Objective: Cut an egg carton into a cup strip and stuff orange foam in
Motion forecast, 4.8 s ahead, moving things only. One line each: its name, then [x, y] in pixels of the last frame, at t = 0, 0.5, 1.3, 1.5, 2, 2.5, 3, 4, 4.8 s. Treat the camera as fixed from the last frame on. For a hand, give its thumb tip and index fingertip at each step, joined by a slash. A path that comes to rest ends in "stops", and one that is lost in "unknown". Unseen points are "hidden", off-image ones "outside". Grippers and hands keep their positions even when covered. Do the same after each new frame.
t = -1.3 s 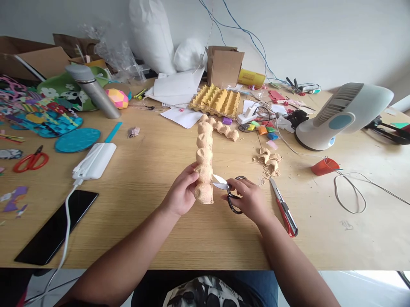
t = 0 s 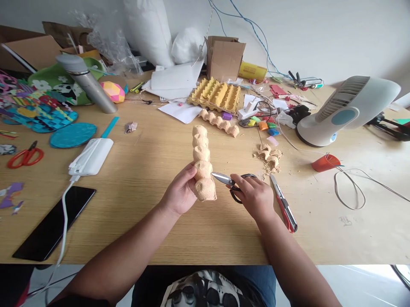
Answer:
beige egg carton cup strip: [202, 164] [207, 162] [210, 173] [212, 174] [216, 167] [225, 163] [219, 159] [211, 158] [208, 155]
black-handled scissors: [231, 183] [238, 180] [246, 176] [247, 175] [250, 175] [258, 175] [258, 175] [295, 177] [298, 181]
left hand: [198, 166]/[203, 166] [203, 172]/[208, 163] [209, 171]/[211, 166] [211, 172]/[212, 166] [218, 183]/[215, 164] [221, 192]/[222, 169] [220, 188]/[220, 169] [215, 179]/[211, 162] [211, 172]/[209, 158]
right hand: [231, 183]/[230, 178] [230, 182]/[233, 175] [245, 180]/[248, 174] [246, 180]/[249, 176] [249, 178]/[251, 174] [227, 188]/[221, 174] [233, 179]/[232, 172] [295, 184]/[295, 174] [223, 170]/[217, 166]

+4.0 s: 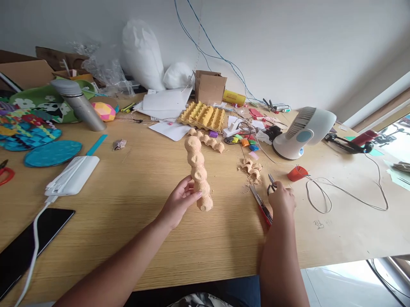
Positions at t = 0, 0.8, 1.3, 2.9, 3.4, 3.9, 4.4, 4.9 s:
beige egg carton cup strip: [199, 171] [195, 169] [198, 170] [206, 165] [213, 186] [209, 185] [194, 177] [190, 173]
left hand: [202, 190]/[199, 176] [199, 185]/[197, 171] [201, 185]/[200, 176] [199, 189]/[199, 172] [202, 195]/[204, 182] [200, 196]/[201, 179] [187, 182]/[186, 167] [185, 181]/[185, 167]
right hand: [274, 192]/[274, 183] [209, 182]/[204, 179] [202, 184]/[200, 179] [202, 197]/[201, 201] unknown

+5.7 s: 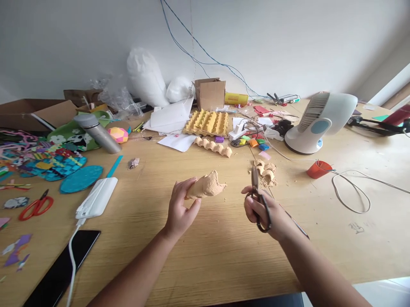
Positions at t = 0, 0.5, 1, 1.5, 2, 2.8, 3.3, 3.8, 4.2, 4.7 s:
beige egg carton cup strip: [204, 186] [211, 196] [210, 197] [209, 198] [208, 199] [195, 195] [187, 193] [185, 192] [187, 181] [190, 192]
black-handled scissors: [257, 196] [248, 202] [249, 205] [246, 207] [246, 207] [239, 216] [234, 224] [243, 205] [248, 194] [239, 195]
left hand: [198, 197]/[197, 181] [199, 200]/[204, 187] unknown
right hand: [245, 195]/[241, 193] [238, 207]/[232, 205] [234, 210]/[236, 210] [230, 213]/[236, 214] [232, 211]/[239, 218] [225, 222]/[237, 227] [221, 234]/[237, 236] [233, 208]/[238, 217] [238, 196]/[244, 193] [233, 196]/[234, 194]

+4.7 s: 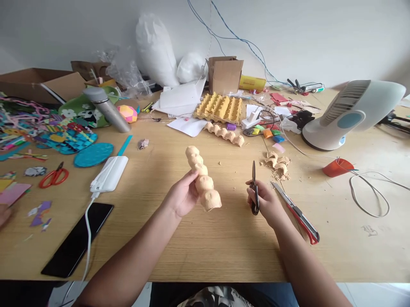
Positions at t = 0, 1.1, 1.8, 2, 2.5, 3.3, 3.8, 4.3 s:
beige egg carton cup strip: [202, 178] [199, 178] [202, 179] [197, 184] [196, 184] [198, 183] [199, 183] [192, 177]
black-handled scissors: [255, 187] [245, 194] [247, 194] [248, 187] stops
left hand: [199, 170]/[199, 169] [194, 169]/[197, 159] [197, 170]/[197, 161] [199, 176]/[194, 165] [197, 178]/[196, 170] [201, 177]/[197, 167] [205, 180]/[196, 168] [200, 184]/[199, 168]
right hand: [246, 186]/[245, 185] [245, 191]/[234, 194] [242, 193]/[235, 191] [245, 194]/[248, 183] stops

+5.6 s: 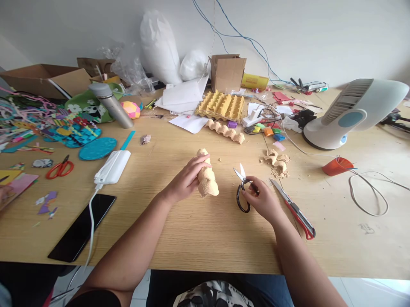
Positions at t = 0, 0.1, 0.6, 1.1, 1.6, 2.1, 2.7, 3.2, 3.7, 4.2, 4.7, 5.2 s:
beige egg carton cup strip: [206, 173] [206, 173] [214, 179] [220, 176] [220, 171] [221, 172] [222, 172] [211, 163] [213, 162] [208, 157] stops
black-handled scissors: [243, 185] [243, 185] [241, 194] [247, 191] [244, 191] [244, 192] [242, 194] [237, 196] [234, 206] [232, 207] stops
left hand: [204, 175]/[212, 168] [204, 175]/[212, 168] [209, 182]/[221, 174] [216, 174]/[219, 174] [223, 184]/[226, 181] [222, 185]/[227, 180] [222, 185]/[227, 181] [208, 173]/[210, 169] [210, 175]/[212, 170] [205, 172]/[208, 162] stops
right hand: [243, 190]/[243, 181] [242, 190]/[242, 181] [231, 203]/[230, 192] [235, 194]/[239, 185] [231, 196]/[235, 187] [230, 198]/[233, 189] [227, 201]/[231, 190] [224, 200]/[228, 189] [224, 210]/[225, 206] [221, 215]/[224, 209] [222, 217]/[224, 211] [221, 216]/[225, 213]

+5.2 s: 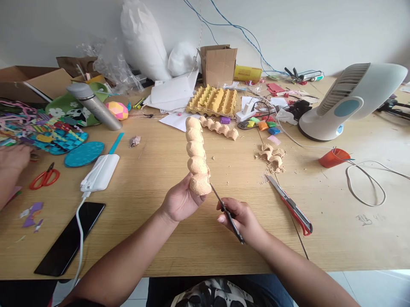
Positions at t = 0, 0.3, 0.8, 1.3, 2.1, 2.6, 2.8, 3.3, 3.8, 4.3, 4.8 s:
beige egg carton cup strip: [197, 156] [196, 156] [194, 160] [200, 166] [204, 169] [205, 169] [205, 169] [204, 169] stops
black-handled scissors: [225, 210] [236, 196] [226, 208] [221, 214] stops
left hand: [196, 172]/[199, 165] [195, 173]/[195, 170] [195, 168]/[195, 166] [205, 174]/[206, 175] [213, 180]/[209, 177] stops
right hand: [213, 219]/[218, 215] [229, 197]/[226, 199] [217, 211]/[219, 213] [210, 222]/[217, 221] [208, 220]/[218, 222] [207, 222]/[218, 222] stops

